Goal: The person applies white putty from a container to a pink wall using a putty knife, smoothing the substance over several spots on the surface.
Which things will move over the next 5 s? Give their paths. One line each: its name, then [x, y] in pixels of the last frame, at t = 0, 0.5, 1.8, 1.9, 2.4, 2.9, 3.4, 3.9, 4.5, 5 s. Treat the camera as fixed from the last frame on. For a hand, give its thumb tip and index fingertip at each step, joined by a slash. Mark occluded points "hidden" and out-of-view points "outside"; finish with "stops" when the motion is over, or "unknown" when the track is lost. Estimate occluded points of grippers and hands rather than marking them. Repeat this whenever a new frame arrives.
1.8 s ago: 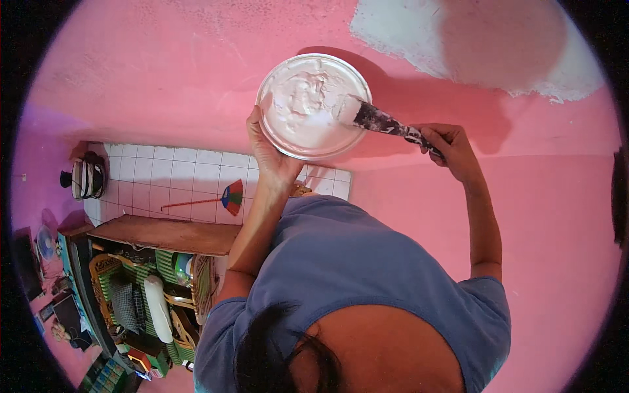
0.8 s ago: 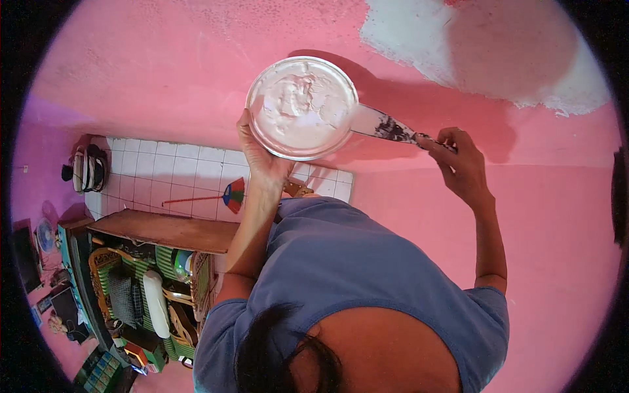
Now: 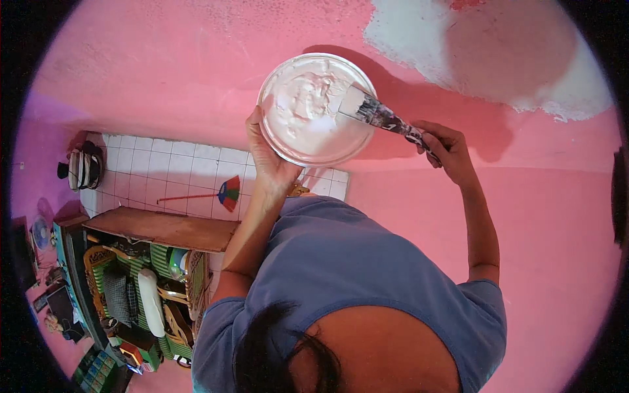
round white putty container lid: [317, 109] [315, 108] [313, 109] [313, 109] [313, 108] [316, 110] [317, 110] [321, 118] stops
putty knife with black handle: [391, 122] [407, 122] [410, 103] [411, 107] [412, 131] [395, 126] [390, 116] [388, 127] [383, 143] [385, 135]
left hand: [254, 106]/[287, 88] [250, 112]/[282, 91] [254, 104]/[285, 87] [256, 104]/[284, 87] [258, 108]/[282, 89] [256, 102]/[290, 85] [256, 98]/[293, 84] [262, 101]/[300, 91] stops
right hand: [427, 133]/[416, 122] [437, 135]/[427, 125] [443, 122]/[433, 102] [441, 128]/[433, 108] [438, 149]/[432, 130] [420, 148]/[418, 129] [423, 145]/[417, 129] [417, 147]/[411, 129] [424, 161]/[407, 149] [420, 161]/[403, 148]

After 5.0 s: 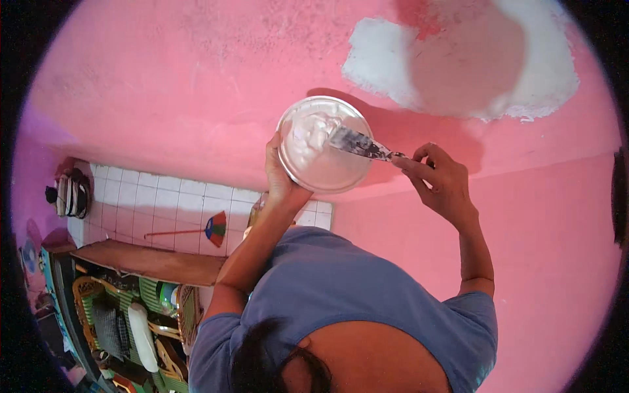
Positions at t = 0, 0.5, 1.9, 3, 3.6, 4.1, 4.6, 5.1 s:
round white putty container lid: [325, 144] [325, 144] [325, 144] [325, 142] [364, 112] [369, 110] [357, 110] [361, 115]
putty knife with black handle: [379, 152] [376, 149] [409, 154] [382, 154] [456, 57] [449, 15] [424, 18] [454, 30]
left hand: [275, 130]/[305, 118] [276, 128]/[306, 117] [275, 128]/[307, 117] [271, 129]/[304, 119] [302, 67]/[348, 67] [315, 64]/[355, 65] [311, 66]/[350, 66] [309, 69]/[349, 72]
right hand: [409, 171]/[395, 161] [413, 168]/[398, 160] [433, 155]/[427, 145] [395, 179]/[402, 162] [499, 74]/[492, 61] [489, 12]/[492, 13] [471, 12]/[476, 10] [493, 22]/[492, 19]

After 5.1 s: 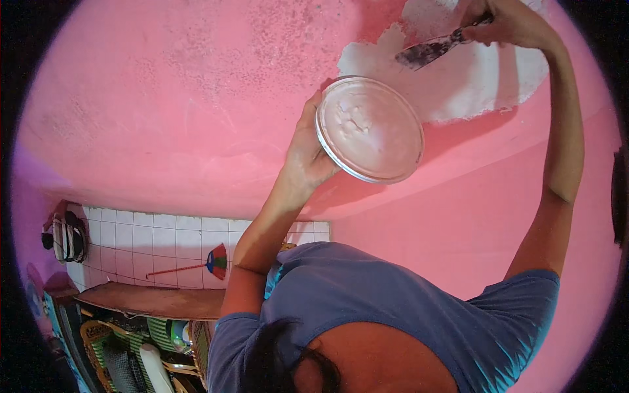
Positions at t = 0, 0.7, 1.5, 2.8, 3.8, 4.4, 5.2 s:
round white putty container lid: [370, 130] [370, 134] [367, 145] [364, 145] [366, 151] stops
putty knife with black handle: [442, 45] [447, 37] [426, 68] [426, 32] [412, 59] [417, 56] [424, 45]
left hand: [319, 92]/[354, 91] [325, 98]/[362, 96] [324, 110]/[357, 105] [330, 112]/[362, 110] [325, 116]/[358, 115] unknown
right hand: [474, 34]/[472, 30] [486, 33]/[483, 28] [449, 59]/[461, 49] [463, 24]/[465, 16] [435, 43]/[439, 28] [447, 48]/[451, 36] [457, 42]/[462, 35]

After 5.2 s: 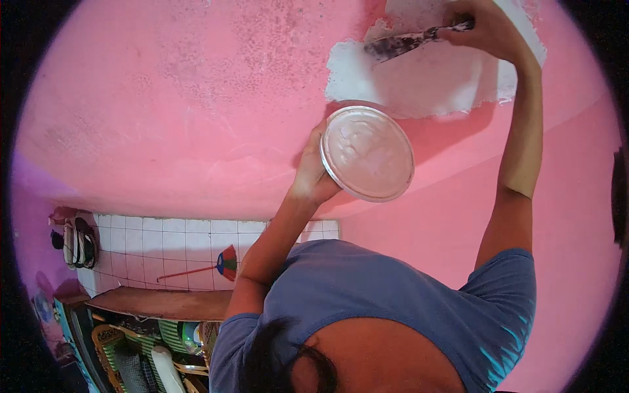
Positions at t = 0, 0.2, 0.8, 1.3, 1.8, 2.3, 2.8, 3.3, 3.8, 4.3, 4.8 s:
round white putty container lid: [367, 153] [367, 153] [367, 154] [367, 154] [365, 151] [313, 160] [311, 160] [313, 157] [309, 152] stops
putty knife with black handle: [418, 39] [458, 18] [424, 49] [404, 56] [406, 48] [375, 143] [371, 164] [368, 165] [396, 147] [369, 163] [372, 154]
right hand: [452, 34]/[457, 25] [492, 22]/[490, 20] [454, 45]/[459, 36] [432, 45]/[438, 33] [438, 34]/[439, 24] [410, 153]/[405, 132] [413, 172]/[408, 160] [399, 175]/[397, 172] [410, 166]/[410, 153] [399, 169]/[390, 161] [396, 168]/[391, 154]

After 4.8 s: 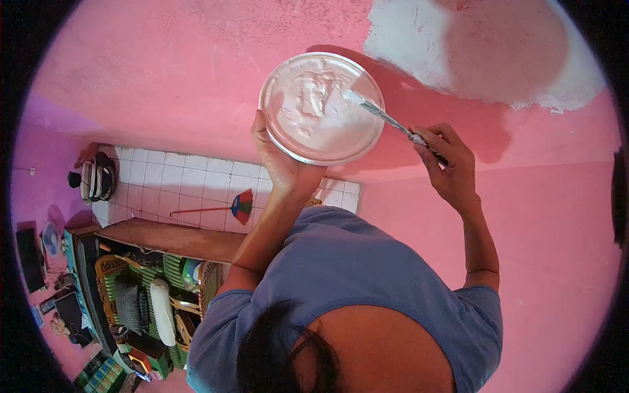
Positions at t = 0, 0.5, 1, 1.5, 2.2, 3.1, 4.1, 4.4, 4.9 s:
round white putty container lid: [322, 109] [323, 109] [323, 114] [324, 110] [326, 119] hidden [329, 122] stops
putty knife with black handle: [395, 124] [391, 128] [392, 129] [398, 116] [407, 119] [385, 130] [402, 122] [409, 116] [406, 124]
right hand: [419, 146]/[416, 128] [412, 147]/[406, 133] [417, 151]/[411, 134] [428, 143]/[414, 127] [444, 149]/[430, 133] [427, 160]/[411, 139] [436, 153]/[421, 137] [448, 140]/[434, 126] [441, 144]/[434, 128]

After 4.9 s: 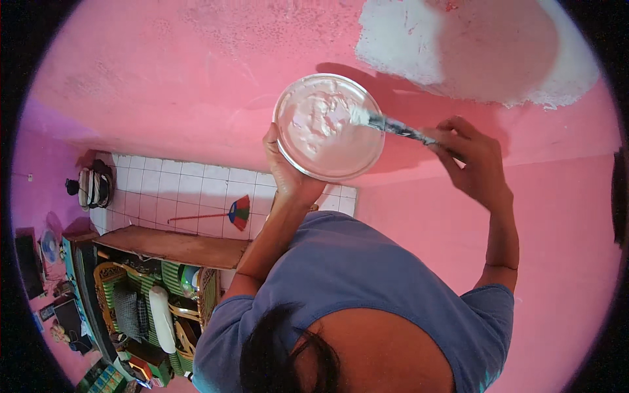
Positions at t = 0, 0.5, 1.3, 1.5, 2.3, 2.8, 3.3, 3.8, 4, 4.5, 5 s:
putty knife with black handle: [405, 132] [404, 121] [413, 130] [415, 133] [418, 127] [416, 128] [429, 123] [417, 127] [383, 137] [396, 144] [378, 158]
left hand: [268, 124]/[301, 104] [268, 118]/[308, 101] [268, 115]/[312, 95] [269, 115]/[314, 96] [270, 113]/[314, 94] [272, 113]/[316, 95] [271, 113]/[315, 95] [268, 113]/[312, 95] [272, 114]/[314, 98] [273, 118]/[313, 101] [272, 118]/[310, 102]
right hand: [438, 149]/[431, 135] [442, 145]/[429, 125] [452, 164]/[436, 140] [453, 161]/[437, 138] [458, 157]/[442, 135] [458, 152]/[438, 130] [460, 149]/[446, 124] [448, 150]/[433, 134] [420, 166]/[400, 148] [421, 170]/[412, 149] [415, 177]/[396, 164]

